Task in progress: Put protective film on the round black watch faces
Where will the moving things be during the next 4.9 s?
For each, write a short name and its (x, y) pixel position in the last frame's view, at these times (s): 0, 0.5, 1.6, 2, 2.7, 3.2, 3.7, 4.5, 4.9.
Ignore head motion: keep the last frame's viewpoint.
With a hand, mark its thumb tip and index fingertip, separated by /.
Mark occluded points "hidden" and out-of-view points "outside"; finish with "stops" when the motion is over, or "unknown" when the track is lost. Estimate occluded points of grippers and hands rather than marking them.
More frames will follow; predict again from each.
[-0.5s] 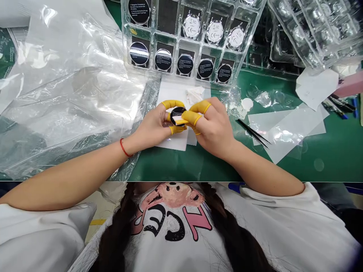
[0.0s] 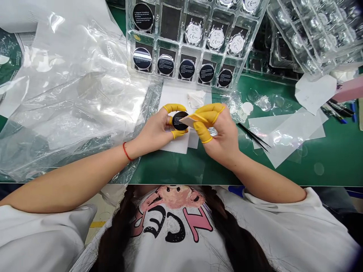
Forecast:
round black watch with printed film: (180, 121) (179, 121) (177, 116) (170, 26) stops
round black watch with silver back: (193, 32) (193, 32) (193, 32) (189, 63) (181, 108) (184, 127) (181, 125) (176, 122) (177, 124)
small yellow-edged scraper card: (188, 120) (183, 123) (222, 109) stops
small white wiping cloth: (196, 100) (196, 100) (196, 100) (196, 100) (196, 100) (196, 100) (196, 100) (172, 125) (172, 117)
left hand: (187, 133)/(184, 112) (186, 134)/(184, 113) (189, 132)/(184, 103) (184, 129)/(184, 107) (176, 111)/(184, 101) (191, 141)/(192, 109) (187, 139)/(188, 116) (184, 138)/(183, 114) (187, 137)/(182, 114)
right hand: (192, 126)/(187, 122) (188, 125)/(185, 124) (180, 102)/(177, 87) (178, 2)/(176, 1) (189, 103)/(188, 96) (187, 124)/(184, 124) (244, 100)/(238, 94) (181, 131)/(173, 129) (181, 123)/(170, 120)

